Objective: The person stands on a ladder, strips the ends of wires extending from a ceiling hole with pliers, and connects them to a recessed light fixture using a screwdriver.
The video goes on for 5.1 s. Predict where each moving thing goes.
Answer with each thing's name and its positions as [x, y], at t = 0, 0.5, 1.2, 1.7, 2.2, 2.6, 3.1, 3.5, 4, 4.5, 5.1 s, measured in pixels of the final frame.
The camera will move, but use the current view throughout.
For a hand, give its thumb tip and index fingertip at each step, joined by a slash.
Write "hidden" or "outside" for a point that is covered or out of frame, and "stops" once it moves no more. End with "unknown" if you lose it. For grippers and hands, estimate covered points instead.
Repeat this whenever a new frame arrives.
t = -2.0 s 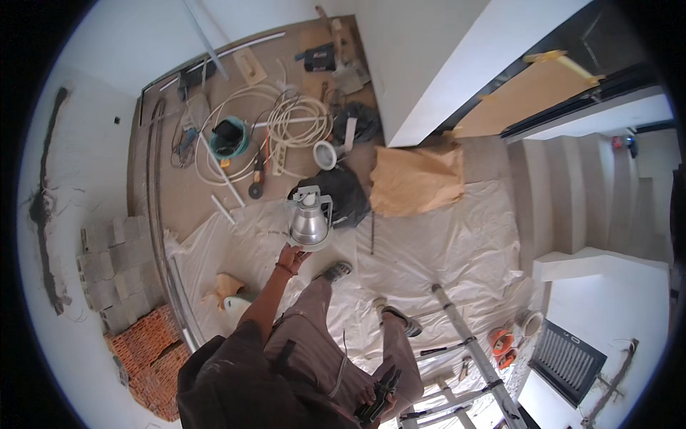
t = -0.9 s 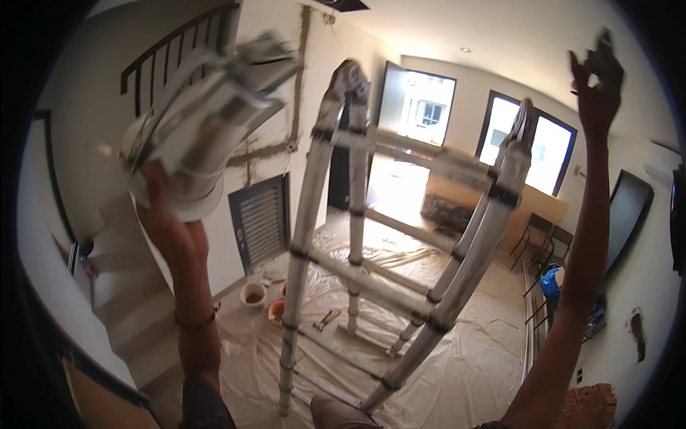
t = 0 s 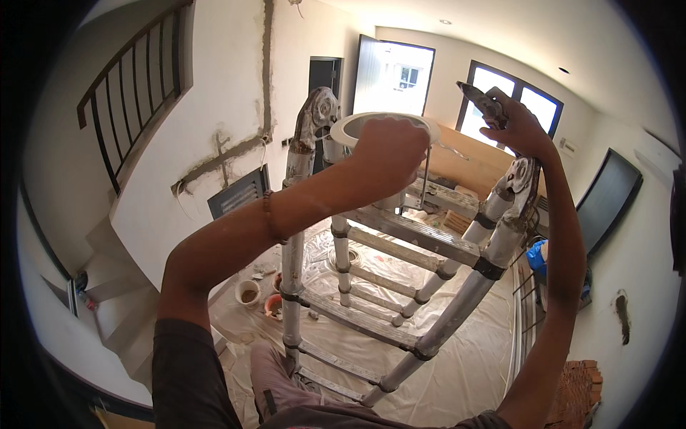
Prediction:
white and silver recessed light fixture: [384, 145] [387, 196] [380, 166] stops
bunch of black-handled pliers: [483, 105] [495, 104] [499, 112] [504, 111] [483, 103] [470, 150] [447, 227] [451, 231] [452, 242] [461, 179] [461, 179]
left hand: [412, 156]/[412, 147] [405, 169]/[404, 155] [339, 86]/[333, 106] [334, 94]/[327, 113] [322, 97]/[309, 118] [329, 106]/[311, 123] [255, 210]/[260, 222] [244, 306]/[238, 320] [249, 316]/[243, 329] [264, 330]/[257, 343] [288, 330]/[280, 342]
right hand: [486, 130]/[487, 96] [491, 130]/[496, 88] [505, 145]/[507, 113] [509, 152]/[516, 126] [486, 154]/[490, 126] [449, 175]/[467, 187] [429, 241]/[452, 249] [443, 250]/[460, 257] [455, 259]/[475, 259] [474, 229]/[486, 211] [480, 224]/[479, 204]

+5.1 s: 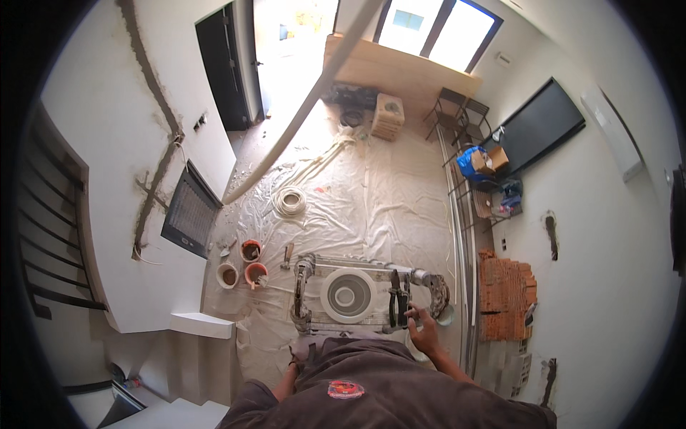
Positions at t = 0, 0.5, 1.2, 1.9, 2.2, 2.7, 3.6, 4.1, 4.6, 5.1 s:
red utility knife: hidden hidden hidden [250, 364] [272, 302] [341, 262] [376, 231] [383, 242] [403, 260] [362, 239]
white sheathed electrical cable: [311, 102] [311, 102] [311, 102] [311, 102] [311, 102] [311, 102] [311, 102] [311, 102] [311, 102] [419, 36]
left hand: [312, 343]/[309, 348] [316, 337]/[312, 343] [300, 348]/[296, 353] [245, 363]/[252, 365] [266, 320]/[283, 315] [330, 271]/[344, 277] [363, 254]/[372, 246] [372, 262]/[388, 244] [323, 296]/[337, 281] [335, 157]/[355, 122]
right hand: [412, 320]/[412, 304] [412, 313]/[411, 296] [397, 307]/[393, 292] [347, 317]/[339, 309] [308, 331]/[296, 311] [355, 298]/[352, 288] [375, 264]/[368, 260] [379, 263]/[370, 259] [407, 269]/[395, 258] [359, 255]/[360, 238]

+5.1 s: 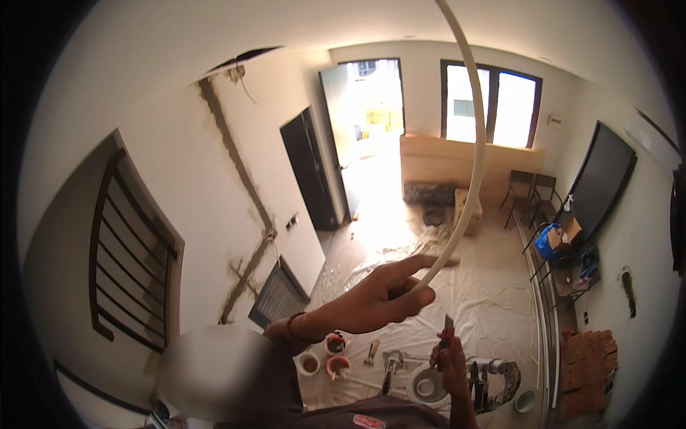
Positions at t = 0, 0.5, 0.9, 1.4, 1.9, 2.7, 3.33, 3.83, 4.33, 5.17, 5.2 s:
red utility knife: [445, 338] [461, 325] [436, 334] [460, 314] [424, 333] [417, 326] [407, 319] [400, 313] [398, 317] stops
white sheathed electrical cable: [479, 145] [352, 190] [388, 238] [387, 219] [374, 222] [370, 218] [371, 217] [369, 207] [365, 207] stops
left hand: [428, 293]/[439, 264] [350, 223]/[366, 245] [369, 235]/[392, 253] [366, 216]/[396, 232] [353, 214]/[382, 235] [352, 211]/[366, 245] [359, 216]/[369, 249] [360, 215]/[368, 249] [357, 215]/[364, 249] [352, 213]/[359, 248] [351, 213]/[359, 248]
right hand: [442, 351]/[443, 337] [436, 325]/[437, 327] [411, 329]/[419, 307] [443, 323]/[441, 294] [417, 315]/[395, 291] [413, 300]/[386, 286] [405, 306]/[385, 289] [403, 310]/[384, 295] [402, 316]/[384, 301] [401, 322]/[384, 302] [401, 322]/[384, 303]

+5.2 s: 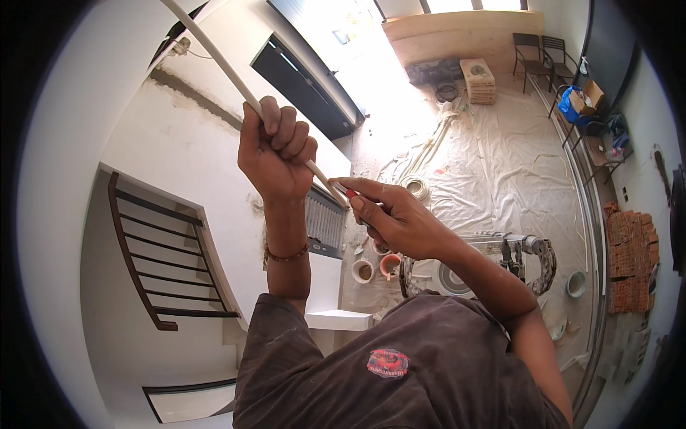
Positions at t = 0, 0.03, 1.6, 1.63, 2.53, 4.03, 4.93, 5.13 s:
red utility knife: [357, 201] [357, 201] [359, 206] [359, 206] [386, 252] [419, 213] [412, 205] [397, 205]
white sheathed electrical cable: [245, 94] [246, 94] [260, 108] [261, 109] [257, 102] [282, 69] [315, 106] [321, 95]
right hand: [353, 199]/[337, 182] [354, 199]/[338, 183] [359, 208]/[344, 194] [359, 208]/[345, 194] [386, 245]/[379, 238] [382, 231]/[391, 228] [400, 213]/[402, 224] [389, 201]/[390, 213]

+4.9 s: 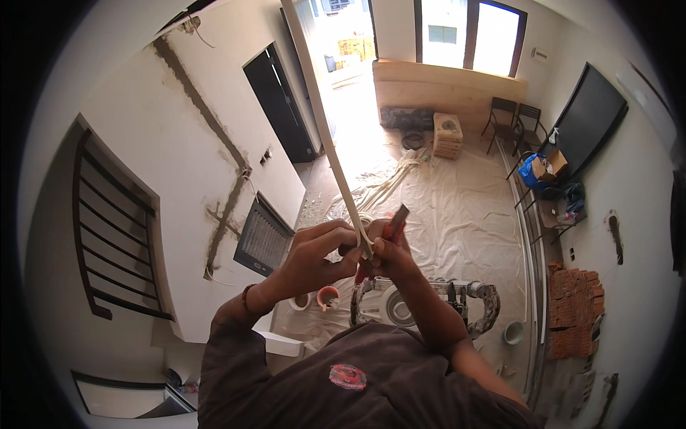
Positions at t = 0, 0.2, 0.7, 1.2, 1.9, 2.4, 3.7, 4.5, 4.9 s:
red utility knife: [387, 236] [372, 234] [367, 227] [361, 208] [368, 201] [398, 306] [398, 261] [361, 193] [393, 187]
white sheathed electrical cable: [323, 129] [330, 120] [331, 107] [315, 87] [287, 31] [319, 68] [329, 92] [343, 65] [291, 96]
strip of white cable sheath: hidden hidden hidden hidden hidden hidden [317, 187] [320, 194] [285, 200]
left hand: [359, 252]/[359, 242] [349, 240]/[350, 230] [337, 221]/[341, 209] [314, 193]/[318, 186] [295, 192]/[292, 178] [312, 173]/[319, 159] [321, 188]/[321, 178] [328, 192]/[333, 194] [266, 200]/[284, 209]
right hand: [376, 241]/[374, 251] [366, 229]/[363, 241] [353, 226]/[361, 216] [360, 219]/[367, 206] [382, 206]/[387, 189] [395, 313]/[394, 298] [397, 270]/[392, 262] [349, 204]/[350, 184] [384, 194]/[392, 189]

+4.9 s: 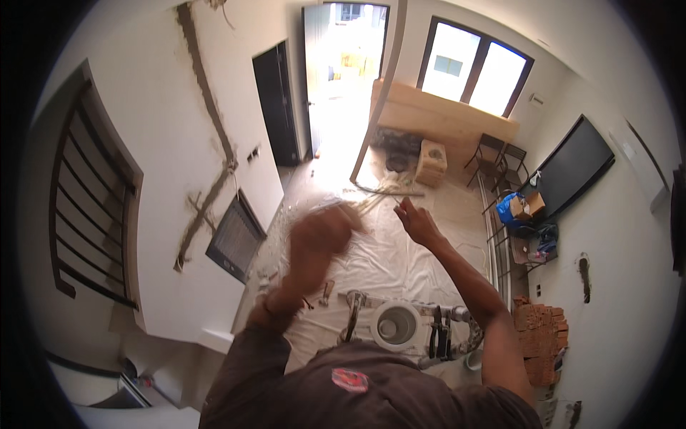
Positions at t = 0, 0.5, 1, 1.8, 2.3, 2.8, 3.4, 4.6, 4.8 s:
red utility knife: [405, 211] [425, 255] [404, 309] [431, 349] [423, 380] [396, 414] hidden hidden hidden
white sheathed electrical cable: [378, 107] [378, 107] [378, 107] [328, 114] [306, 114] [300, 89] [317, 94] [375, 83] [361, 69]
strip of white cable sheath: [345, 212] [165, 139] hidden hidden hidden hidden hidden hidden hidden
left hand: [325, 207]/[340, 221] [191, 191]/[163, 175] [307, 253]/[310, 251] [350, 200]/[360, 191] [324, 178]/[330, 168] [325, 141]/[322, 132] [333, 169]/[337, 158] [397, 215]/[402, 205] [378, 213]/[387, 204]
right hand: [396, 216]/[403, 212] [422, 256]/[425, 262] [403, 304]/[400, 316] [429, 338]/[434, 332] [421, 373]/[419, 370] [395, 411]/[400, 404] [399, 395]/[395, 391] [419, 247]/[420, 234] [388, 227]/[388, 211]

